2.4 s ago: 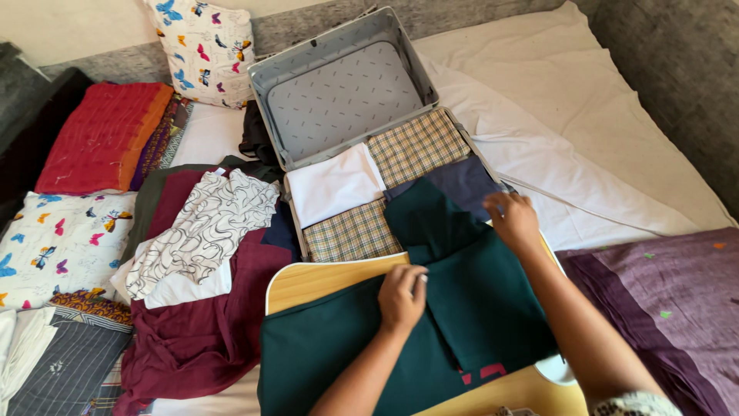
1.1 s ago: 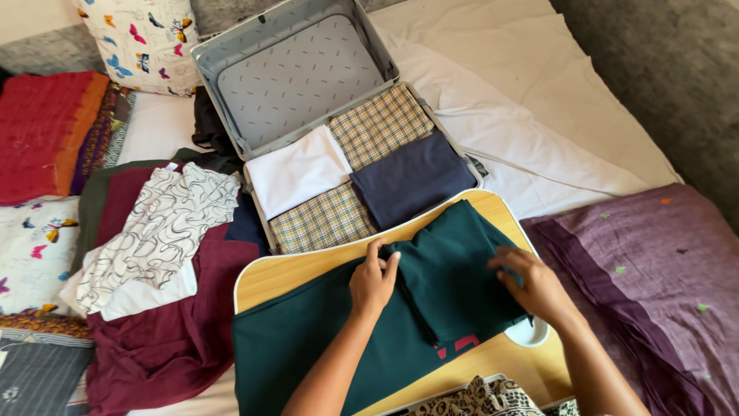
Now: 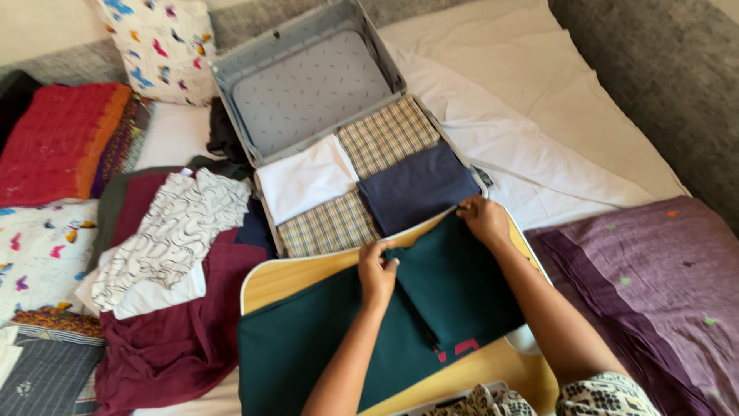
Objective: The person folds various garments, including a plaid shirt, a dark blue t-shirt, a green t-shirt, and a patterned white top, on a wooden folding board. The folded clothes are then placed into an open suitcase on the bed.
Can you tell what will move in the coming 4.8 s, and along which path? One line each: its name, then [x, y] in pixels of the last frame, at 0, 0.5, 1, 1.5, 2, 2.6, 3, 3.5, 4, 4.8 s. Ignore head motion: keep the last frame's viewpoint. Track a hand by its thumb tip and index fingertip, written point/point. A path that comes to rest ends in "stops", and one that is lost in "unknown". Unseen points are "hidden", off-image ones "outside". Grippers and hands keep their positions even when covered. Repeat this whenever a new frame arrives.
dark green t-shirt: [398, 312] [402, 317] [379, 322] [401, 335] [400, 335] [404, 332] [409, 329] [408, 329] [411, 326] [413, 320]
left hand: [398, 259]/[392, 240] [441, 292]/[434, 260] [439, 295]/[421, 260] [396, 317]/[371, 283] [272, 343]/[256, 322] [289, 320]/[280, 315] [329, 318]/[319, 303] [315, 303]/[305, 303] [241, 336]/[232, 333] [231, 368]/[247, 358]
right hand: [459, 214]/[464, 205] [442, 295]/[443, 257] [485, 280]/[502, 244] [450, 294]/[452, 259] [453, 295]/[455, 260] [463, 287]/[467, 255] [469, 285]/[474, 253] [470, 286]/[475, 255] [472, 283]/[477, 250] [458, 286]/[460, 251]

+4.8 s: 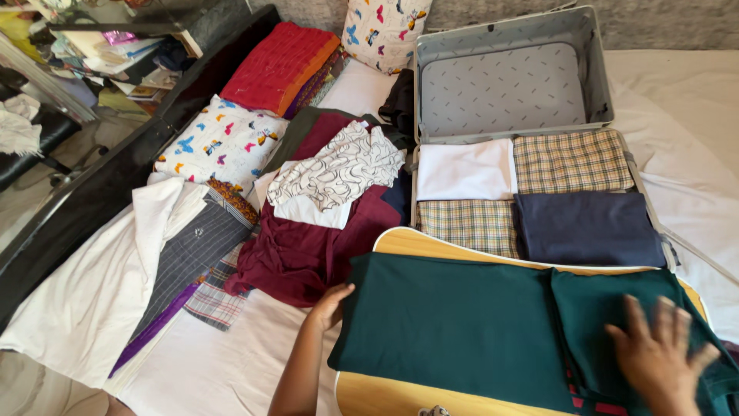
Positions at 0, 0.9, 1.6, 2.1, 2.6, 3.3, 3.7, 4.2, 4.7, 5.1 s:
dark green t-shirt: [531, 335] [499, 333] [550, 324] [584, 329] [597, 332] [601, 357] [594, 344] [595, 345] [601, 352] [587, 354]
left hand: [353, 284]/[363, 285] [325, 313]/[329, 266] [577, 359]/[570, 289] [636, 394]/[639, 309] [613, 381]/[621, 324] [610, 392]/[625, 353] [616, 410]/[635, 371] outside/[633, 374] outside/[640, 376] [505, 291]/[478, 257]
right hand: [609, 329]/[630, 295] [527, 332]/[539, 296] [595, 336]/[553, 304] [677, 331]/[657, 317] [686, 337]/[683, 310] [707, 401]/[709, 360] [680, 308]/[702, 295] [671, 290]/[689, 269] [673, 355]/[703, 326] [656, 331]/[697, 303]

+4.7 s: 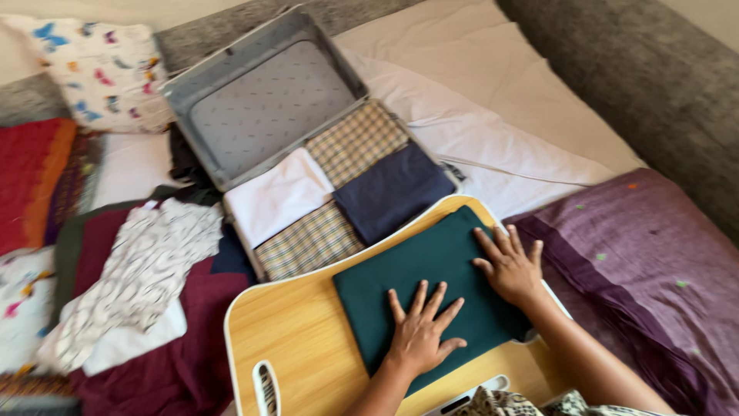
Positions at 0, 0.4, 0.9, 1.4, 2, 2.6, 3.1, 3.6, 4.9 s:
dark green t-shirt: [433, 295] [428, 301] [427, 302] [356, 257] [370, 308] [377, 303] [373, 308] [385, 299] [437, 289]
left hand: [466, 342]/[460, 297] [345, 297]/[307, 281] [342, 293]/[324, 284] [267, 369]/[274, 336] [369, 415]/[364, 378] [395, 402]/[400, 359] [397, 406]/[402, 360] [298, 331]/[288, 306] [378, 278]/[368, 252]
right hand: [474, 261]/[478, 228] [460, 247]/[470, 210] [445, 242]/[445, 225] [454, 238]/[447, 214] [452, 309]/[426, 299] [407, 314]/[398, 278] [403, 271]/[399, 238] outside/[341, 384] [486, 288]/[509, 255]

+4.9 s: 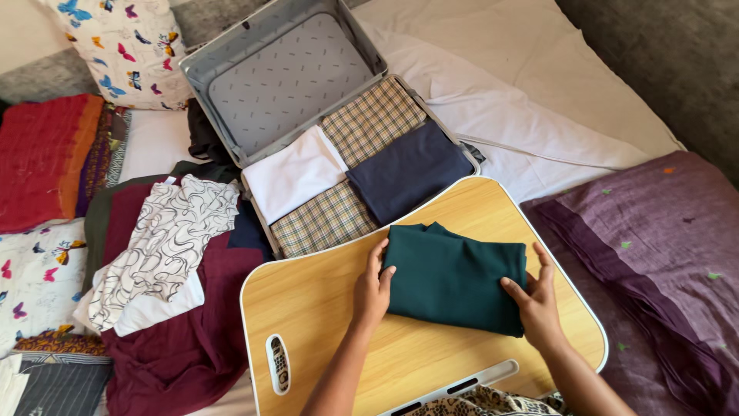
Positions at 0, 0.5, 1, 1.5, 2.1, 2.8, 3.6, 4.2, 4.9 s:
dark green t-shirt: [453, 280] [460, 275] [458, 288] [401, 310] [274, 167] [277, 172] [282, 176] [272, 166] [282, 185]
left hand: [393, 267]/[384, 240] [402, 255]/[390, 232] [413, 280]/[390, 282] [361, 318]/[339, 291] [256, 189]/[222, 186] [260, 197]/[243, 175] [289, 191]/[262, 172] [307, 202]/[293, 170] [250, 200]/[230, 183]
right hand: [505, 281]/[532, 248] [511, 283]/[506, 262] [495, 299]/[544, 265] [458, 294]/[480, 249] [313, 148]/[323, 120] [306, 188]/[297, 166] [318, 198]/[323, 152] [302, 186]/[300, 152] [307, 183]/[306, 159]

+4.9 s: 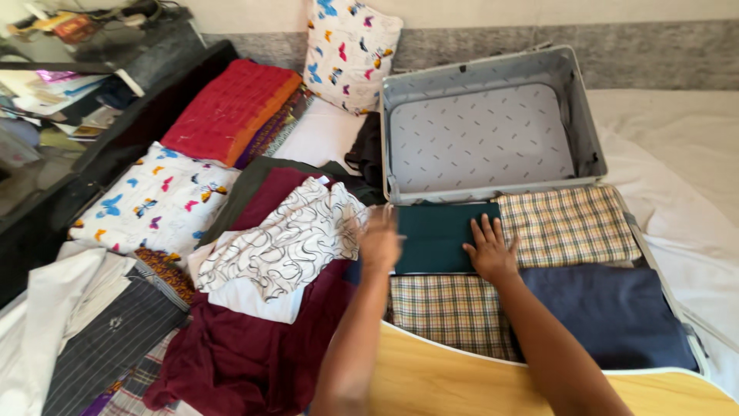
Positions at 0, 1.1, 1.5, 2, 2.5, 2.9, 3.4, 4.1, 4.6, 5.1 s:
dark green t-shirt: [445, 238] [465, 245] stops
white top with black swirls: [289, 240] [285, 232] [383, 274] outside outside outside outside outside outside outside
left hand: [399, 232]/[390, 206] [329, 224]/[328, 218] [377, 230]/[372, 217] outside outside outside outside outside outside outside
right hand: [463, 245]/[474, 219] [515, 390]/[516, 359] [464, 410]/[469, 360] outside outside outside outside outside outside outside

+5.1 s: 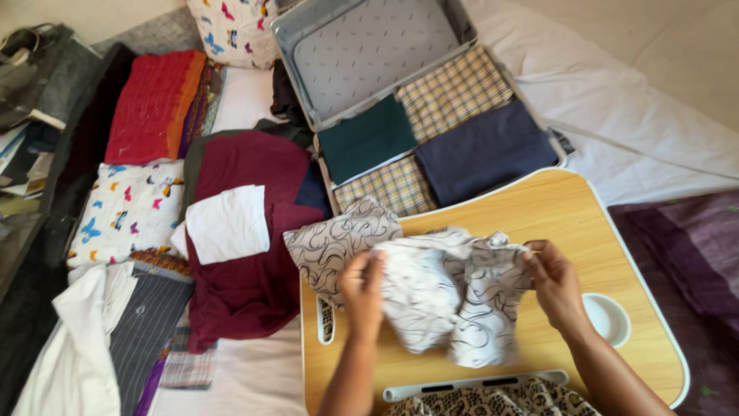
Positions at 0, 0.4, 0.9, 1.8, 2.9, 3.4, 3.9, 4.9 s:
white top with black swirls: [416, 277] [417, 269] [400, 273] [383, 276] [335, 285] [260, 247] [261, 231] [401, 66]
left hand: [380, 256]/[385, 259] [344, 233]/[348, 253] [455, 277]/[450, 290] [456, 299]/[461, 302] [259, 245]/[259, 239] [236, 151]/[182, 157] [241, 152]/[179, 143] [117, 56]/[112, 37]
right hand: [524, 251]/[518, 250] [524, 229]/[524, 208] [478, 272]/[476, 252] [472, 295]/[470, 283] [422, 281]/[415, 252] [348, 226]/[345, 185] [318, 167]/[314, 120] outside

